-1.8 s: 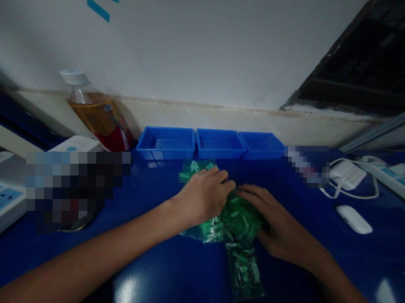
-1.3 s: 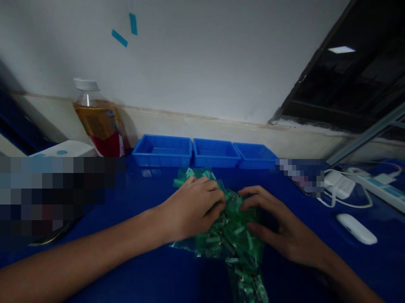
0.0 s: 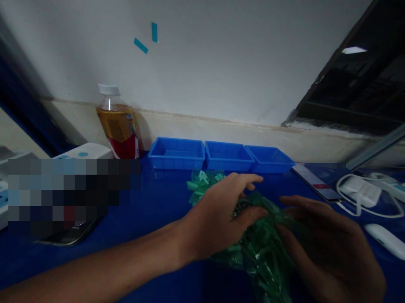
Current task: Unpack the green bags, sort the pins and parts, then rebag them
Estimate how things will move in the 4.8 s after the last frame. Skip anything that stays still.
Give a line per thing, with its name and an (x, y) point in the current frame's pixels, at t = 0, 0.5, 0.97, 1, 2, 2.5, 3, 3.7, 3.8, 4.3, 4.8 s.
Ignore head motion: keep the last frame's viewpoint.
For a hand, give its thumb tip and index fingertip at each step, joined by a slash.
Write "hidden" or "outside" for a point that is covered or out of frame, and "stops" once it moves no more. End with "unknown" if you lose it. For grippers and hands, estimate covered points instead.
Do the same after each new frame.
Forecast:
small green bag of parts: (269, 210) (283, 219) (289, 201) (289, 203) (263, 205) (274, 212) (251, 191) (200, 167) (195, 165) (173, 155) (173, 155)
small green bag of parts: hidden hidden hidden hidden hidden hidden hidden hidden hidden (219, 205) (226, 211)
left hand: (264, 211)/(263, 185) (260, 220)/(270, 219) (269, 224)/(261, 185) (270, 224)/(263, 188) (250, 199)/(250, 182) (276, 242)/(283, 253) (240, 184)/(231, 197) (182, 144)/(180, 137) (198, 156)/(198, 152) (218, 227)/(217, 232) (227, 196)/(222, 209)
right hand: (282, 226)/(292, 205) (295, 228)/(288, 218) (299, 229)/(304, 223) (298, 229)/(304, 222) unknown

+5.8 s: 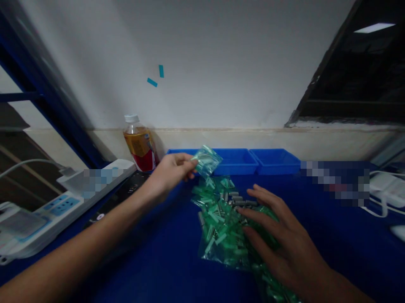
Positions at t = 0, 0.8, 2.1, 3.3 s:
small green bag of parts: hidden hidden (247, 210) (235, 207)
left hand: (199, 163)/(199, 166) (198, 157)/(190, 162) (232, 220)/(234, 222) (234, 204)/(220, 221)
right hand: (251, 228)/(241, 214) (250, 231)/(241, 222) (259, 203)/(251, 218) (260, 229)/(240, 214)

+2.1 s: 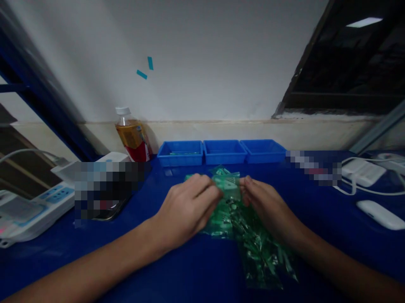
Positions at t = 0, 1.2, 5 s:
small green bag of parts: (228, 189) (217, 186) hidden
left hand: (214, 197)/(216, 199) (215, 183)/(204, 199) unknown
right hand: (238, 182)/(232, 196) (239, 204)/(221, 191) (228, 216)/(219, 205)

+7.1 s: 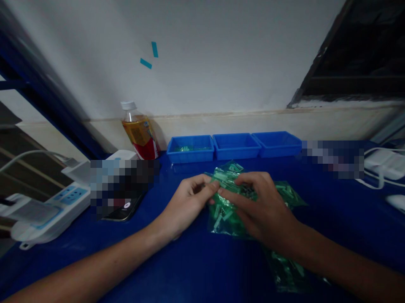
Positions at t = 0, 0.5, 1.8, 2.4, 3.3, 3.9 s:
small green bag of parts: (219, 182) (191, 143) (179, 152) (179, 152) hidden hidden
small green bag of parts: hidden (208, 183) (238, 191) (231, 181) (192, 132) (185, 152)
left hand: (219, 178)/(215, 193) (187, 141)/(187, 139) (236, 189)/(236, 187) (227, 181)/(227, 177) (193, 136)/(190, 144) (217, 169)/(213, 162)
right hand: (240, 199)/(222, 190) (239, 203)/(232, 194) (243, 187)/(241, 184) (249, 195)/(240, 185) (243, 205)/(233, 192) (236, 171)/(240, 159)

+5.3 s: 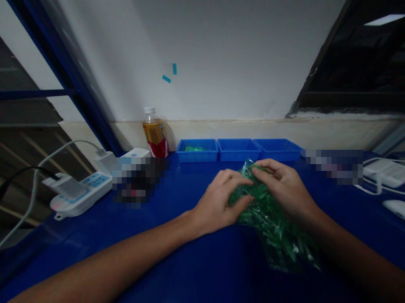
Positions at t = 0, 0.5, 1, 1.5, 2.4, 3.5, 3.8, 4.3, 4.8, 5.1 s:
small green bag of parts: (249, 171) (244, 181) (237, 170) (249, 173) (203, 148) hidden hidden hidden hidden hidden
small green bag of parts: hidden hidden hidden hidden (226, 184) (227, 176) (235, 172) (243, 173) (244, 175) (248, 169)
left hand: (247, 193)/(252, 182) (237, 178)/(238, 179) (227, 159)/(233, 173) (245, 189)/(247, 186) (201, 142)/(199, 135) (232, 171)/(228, 168) (237, 166)/(230, 163) (244, 175)/(238, 171) (244, 174)/(238, 171) (240, 163)/(238, 173)
right hand: (249, 170)/(251, 169) (248, 173)/(247, 176) (252, 179)/(243, 175) (251, 170)/(255, 184) (252, 178)/(245, 174) (244, 185)/(239, 182) (249, 175)/(250, 164) (248, 176)/(246, 173) (249, 174)/(253, 174) (258, 170)/(263, 167)

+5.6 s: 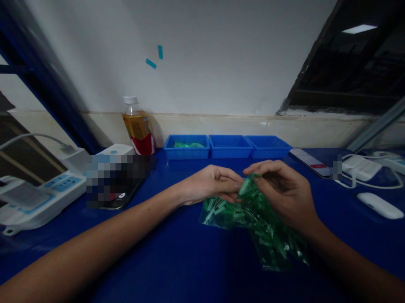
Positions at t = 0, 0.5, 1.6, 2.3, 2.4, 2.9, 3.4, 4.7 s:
small green bag of parts: (251, 189) (256, 198) (251, 180) (247, 182) (247, 183) (250, 184) (250, 186) (205, 145)
large green bag of parts: (263, 215) (263, 215) (263, 215) hidden hidden hidden hidden (267, 202)
left hand: (243, 187)/(247, 187) (251, 198)/(255, 191) (244, 195)/(249, 171) (241, 192)/(238, 188) (241, 192)/(239, 189) (238, 194)/(240, 190) (229, 190)/(234, 186) (198, 166)/(210, 160)
right hand: (254, 176)/(257, 178) (260, 180)/(264, 187) (261, 172)/(255, 161) (244, 185)/(241, 191) (244, 185)/(242, 192) (245, 185)/(243, 191) (242, 185)/(243, 193) (269, 206)/(252, 185)

